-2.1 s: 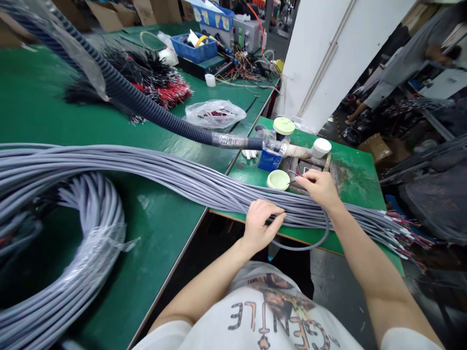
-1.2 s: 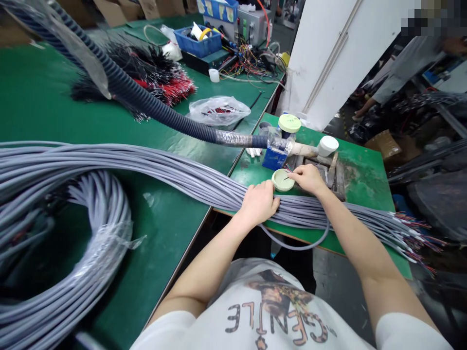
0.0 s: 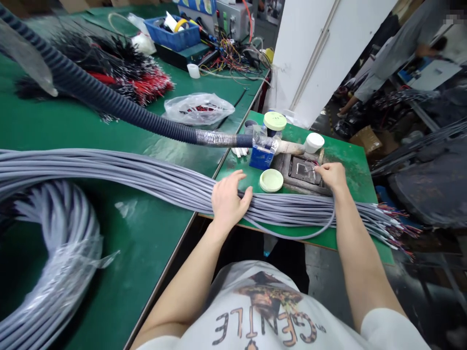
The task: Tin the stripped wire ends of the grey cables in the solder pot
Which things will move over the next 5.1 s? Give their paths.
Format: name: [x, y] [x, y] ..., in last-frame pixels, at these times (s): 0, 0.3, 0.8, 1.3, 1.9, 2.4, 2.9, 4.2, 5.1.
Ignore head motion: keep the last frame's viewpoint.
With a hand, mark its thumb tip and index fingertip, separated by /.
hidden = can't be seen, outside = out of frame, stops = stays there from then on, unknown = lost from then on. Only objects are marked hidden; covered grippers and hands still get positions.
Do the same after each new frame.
grey cable with stripped wire ends: [303, 237] [301, 240] [302, 240] [301, 240] [305, 246] [297, 264] [296, 265] [289, 276] [319, 251]
left hand: [247, 187]/[244, 176] [251, 187]/[249, 178] [252, 187]/[250, 178] [252, 187]/[251, 179] [250, 186]/[250, 181] [307, 232]/[304, 223] [301, 227]/[302, 224] [301, 233]/[304, 230] [284, 266]/[286, 242]
right hand: [317, 167]/[319, 173] [313, 169]/[315, 173] [311, 170]/[313, 174] [311, 171]/[312, 174] [316, 174]/[319, 183] [310, 226]/[316, 239] [309, 230]/[304, 217] [311, 222]/[308, 222] [302, 170]/[297, 167]

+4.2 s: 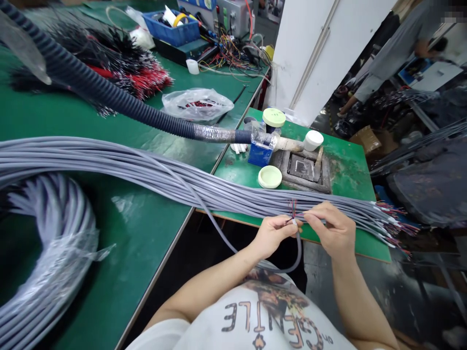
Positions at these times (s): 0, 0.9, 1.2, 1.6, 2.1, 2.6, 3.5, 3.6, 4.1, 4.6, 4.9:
grey cable with stripped wire ends: [286, 270] [316, 245] [308, 232] [305, 225] [320, 216] [314, 205] [301, 280] [300, 284] [288, 258] [287, 257] [288, 251]
left hand: [298, 228]/[301, 226] [281, 259]/[283, 237] [279, 258]/[283, 244] [277, 255]/[280, 244] [275, 248]/[282, 232] [280, 239]/[286, 221] [281, 208]/[290, 210] [283, 208]/[290, 213] [299, 226]/[296, 227] [294, 221]/[293, 223] [296, 222]/[292, 223]
right hand: [309, 217]/[305, 217] [300, 166]/[296, 162] [286, 160]/[283, 159] [282, 161]/[279, 161] [316, 150]/[313, 150] [318, 154]/[316, 154] [308, 245]/[305, 240] [305, 251]/[300, 245] [301, 231]/[301, 214] [297, 222]/[298, 227] [299, 217]/[301, 224]

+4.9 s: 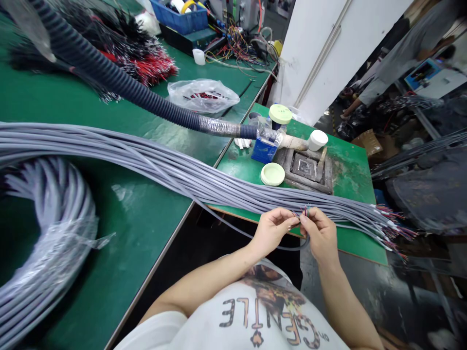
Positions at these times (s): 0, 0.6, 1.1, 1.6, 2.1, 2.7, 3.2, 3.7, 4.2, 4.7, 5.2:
grey cable with stripped wire ends: [289, 249] [304, 242] [303, 234] [304, 233] [305, 232] [306, 239] [300, 253] [297, 252] [298, 249] [299, 247] [304, 247]
left hand: [299, 220]/[294, 222] [287, 211]/[288, 209] [283, 210]/[287, 208] [284, 210]/[288, 208] [283, 210]/[287, 208] [283, 210]/[287, 208] [299, 208]/[297, 194] [304, 205]/[302, 204] [304, 207]/[301, 208] [304, 206]/[300, 208] [307, 214]/[308, 208]
right hand: [301, 216]/[303, 223] [324, 176]/[330, 185] [313, 169]/[319, 175] [311, 170]/[316, 174] [311, 170]/[317, 174] [318, 175]/[322, 182] [310, 201]/[312, 212] [308, 208]/[306, 214] [307, 209]/[305, 215] [306, 208]/[304, 210] [318, 190]/[316, 197]

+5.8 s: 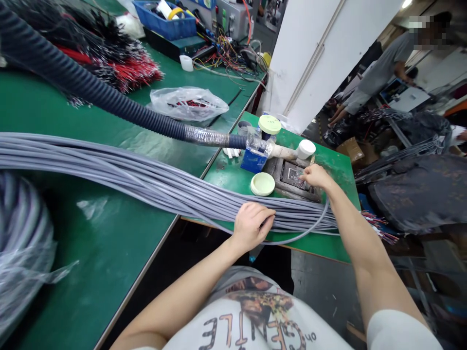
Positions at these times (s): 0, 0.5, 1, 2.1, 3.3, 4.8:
grey cable with stripped wire ends: [298, 238] [298, 234] [299, 233] [312, 262] [248, 257] [233, 259]
long bundle of grey cables: [177, 192] [177, 192] [177, 192] [177, 192] [177, 192] [190, 200]
left hand: [272, 218]/[276, 214] [271, 218]/[276, 214] [271, 219]/[276, 215] [272, 219]/[275, 215] [298, 261]/[305, 241] [362, 234]/[370, 220]
right hand: [301, 177]/[306, 182] [299, 178]/[301, 178] [300, 177]/[306, 181] [312, 218]/[316, 226] [302, 289]/[294, 281] [369, 249]/[366, 245]

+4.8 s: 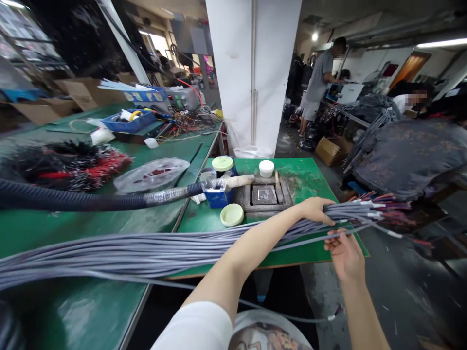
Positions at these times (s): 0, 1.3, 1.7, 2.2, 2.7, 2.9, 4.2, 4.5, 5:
grey cable with stripped wire ends: [303, 242] [286, 318] [280, 320] [276, 315] [276, 308] [276, 308] [271, 312] [272, 306] [275, 293]
left hand: [332, 220]/[337, 204] [285, 251]/[288, 245] [266, 246]/[265, 246] [258, 239]/[258, 234] [258, 236]/[256, 235] [258, 237]/[255, 237] [281, 262]/[282, 265] [278, 263]/[279, 266] [264, 260]/[266, 262]
right hand: [339, 232]/[338, 229] [290, 268]/[290, 279] [284, 268]/[282, 273] [275, 267]/[276, 273] [274, 266]/[276, 270] [273, 266]/[276, 272] [287, 249]/[282, 255] [283, 262]/[284, 261] [273, 261]/[275, 266]

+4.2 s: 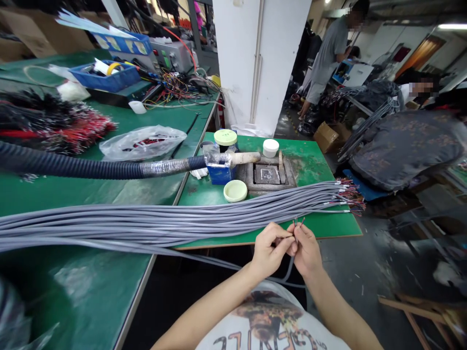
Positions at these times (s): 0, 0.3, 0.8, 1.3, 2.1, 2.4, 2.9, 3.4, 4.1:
grey cable with stripped wire ends: [281, 281] [283, 276] [286, 265] [269, 249] [267, 253] [268, 249] [287, 244] stops
left hand: [291, 238]/[292, 241] [288, 239]/[289, 242] [275, 236]/[276, 238] [207, 214]/[211, 214] [218, 217]/[221, 215] stops
right hand: [296, 227]/[289, 232] [292, 239]/[292, 238] [283, 237]/[284, 242] [273, 202]/[281, 208] [238, 186]/[243, 187] [244, 179]/[249, 181] [277, 171]/[283, 174] stops

